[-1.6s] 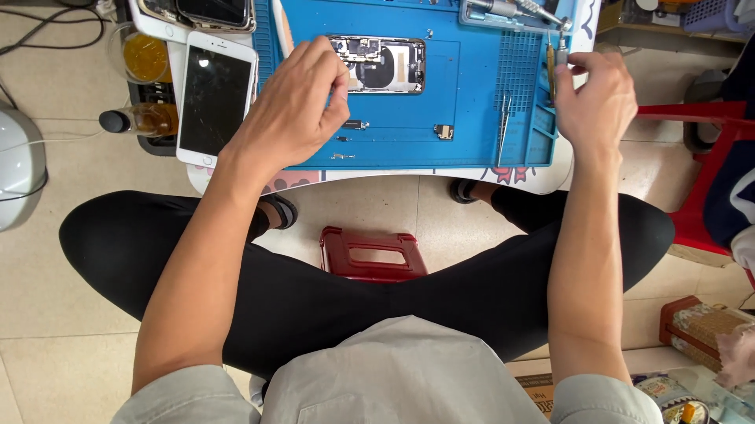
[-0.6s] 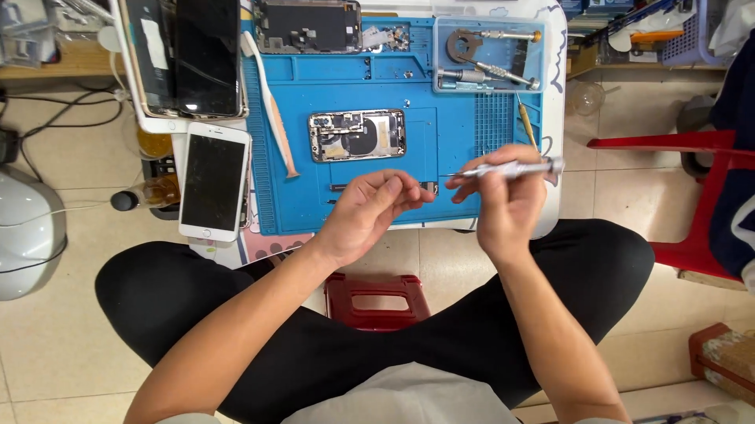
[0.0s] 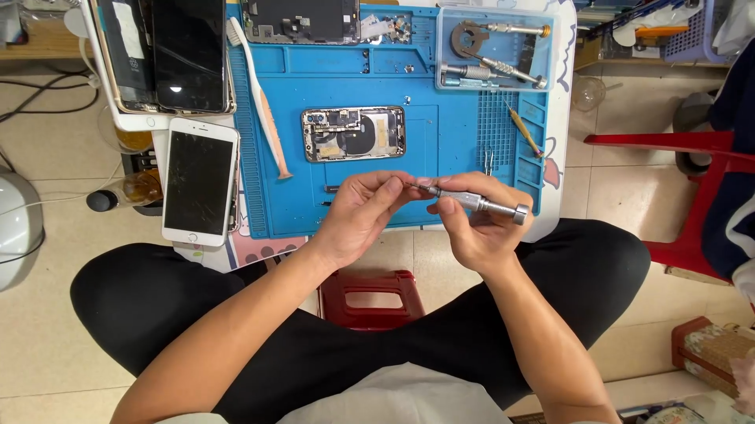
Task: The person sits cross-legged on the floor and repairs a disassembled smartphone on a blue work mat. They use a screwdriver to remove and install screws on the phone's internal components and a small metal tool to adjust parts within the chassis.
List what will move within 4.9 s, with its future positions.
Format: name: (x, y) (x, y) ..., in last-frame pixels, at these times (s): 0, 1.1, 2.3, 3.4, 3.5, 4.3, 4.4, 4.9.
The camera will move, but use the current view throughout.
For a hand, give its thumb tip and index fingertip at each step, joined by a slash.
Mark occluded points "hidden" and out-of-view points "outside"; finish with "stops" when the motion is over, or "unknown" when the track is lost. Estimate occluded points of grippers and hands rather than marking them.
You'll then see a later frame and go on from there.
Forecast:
silver precision screwdriver: (474, 203) (518, 145) (581, 137) (482, 192) (481, 192) (475, 192) stops
thin brass-handled pry tool: (524, 130) (498, 143) (537, 156) stops
left hand: (399, 180)/(416, 176) (388, 154)/(401, 149) (397, 162)/(408, 153) (406, 181)/(420, 170) stops
right hand: (435, 194)/(437, 187) (516, 151)/(516, 144) (572, 129)/(552, 135) (453, 182)/(455, 174) (449, 184)/(452, 178) (442, 182)/(445, 178) stops

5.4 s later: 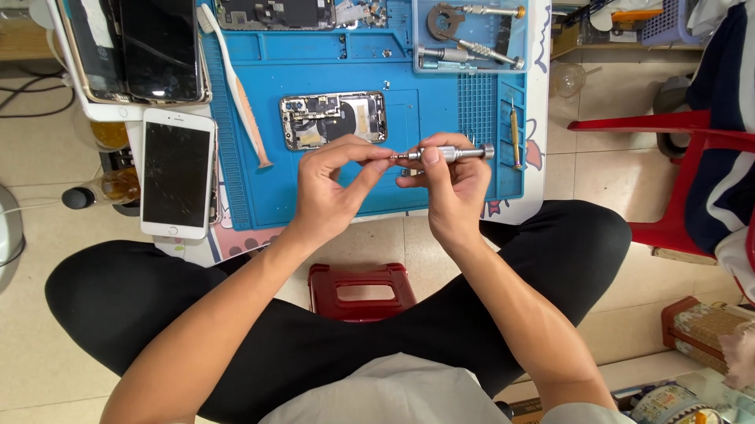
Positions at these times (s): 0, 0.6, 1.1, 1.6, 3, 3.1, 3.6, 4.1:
silver precision screwdriver: (446, 154) (444, 146) (439, 139) (435, 140) (507, 86) (515, 70) (495, 31) (489, 40)
left hand: (391, 160)/(394, 153) (390, 142)/(394, 141) (391, 135)/(395, 138) (391, 137)/(397, 135) (360, 119)/(368, 99) (360, 118)/(367, 102) (356, 108)/(340, 65) (357, 118)/(331, 59)
right hand: (430, 147)/(422, 146) (433, 135)/(420, 135) (430, 130)/(417, 129) (430, 130)/(417, 129) (484, 75)/(485, 67) (487, 70)/(500, 59) (488, 39)/(489, 22) (487, 68)/(492, 63)

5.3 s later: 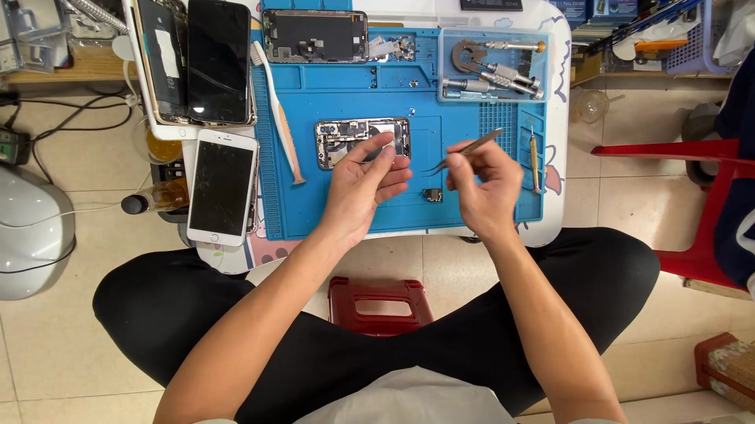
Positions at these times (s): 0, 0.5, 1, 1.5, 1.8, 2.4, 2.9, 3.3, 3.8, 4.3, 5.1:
metal tweezers: (467, 150) (447, 176) (444, 178) (442, 175) (440, 174) (436, 172) (437, 167) (453, 156) (441, 152) (431, 155) (424, 155)
left hand: (390, 151)/(391, 137) (394, 147)/(395, 132) (397, 150)/(396, 134) (397, 152)/(395, 138) (398, 152)/(397, 138) (398, 150)/(396, 139) (394, 144)/(398, 139) (391, 134)/(395, 127) (394, 168)/(397, 142) (394, 170)/(396, 159) (394, 170)/(395, 157)
right hand: (450, 155)/(447, 154) (423, 167)/(425, 166) (420, 168)/(421, 170) (421, 167)/(419, 173) (418, 166)/(417, 171) (416, 164)/(415, 169) (420, 163)/(416, 166) (432, 149)/(428, 153) (431, 151)/(426, 159) (423, 155)/(421, 159) (421, 154)/(418, 159)

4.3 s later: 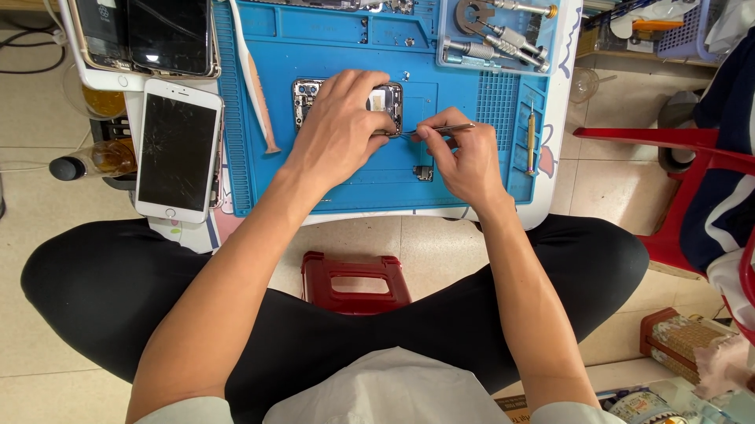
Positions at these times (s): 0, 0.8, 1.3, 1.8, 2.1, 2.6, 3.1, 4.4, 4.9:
silver precision screwdriver: (519, 42) (519, 42) (519, 42) (519, 42) (519, 42) (519, 42) (519, 42) (437, 136) (436, 129)
metal tweezers: (441, 130) (435, 128) (439, 127) (446, 121) (463, 121) (509, 126) (489, 148) stops
right hand: (423, 127)/(419, 132) (420, 126)/(416, 132) (420, 127)/(418, 130) (427, 122)/(424, 130) (441, 116)/(440, 119) (503, 146)/(502, 139) (510, 114)/(509, 111) (421, 138)/(430, 131) (420, 133)/(418, 125)

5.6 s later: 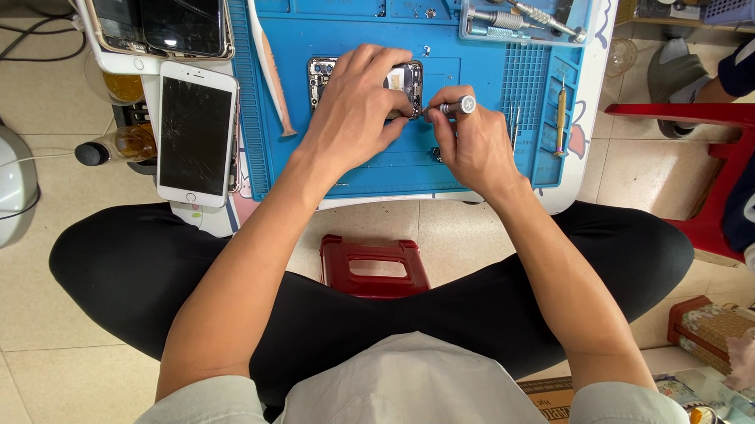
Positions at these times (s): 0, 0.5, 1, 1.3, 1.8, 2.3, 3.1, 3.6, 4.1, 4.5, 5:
silver precision screwdriver: (453, 107) (449, 109) (447, 109) (443, 109) hidden hidden hidden hidden (516, 66) (597, 3) outside
right hand: (437, 113)/(438, 104) (433, 112)/(437, 104) (431, 112)/(436, 104) (425, 109)/(430, 101) (427, 97)/(427, 98) (421, 96)/(427, 90) (424, 94)/(419, 93) (426, 100)/(422, 95) (528, 56)/(517, 42) (606, 3)/outside outside

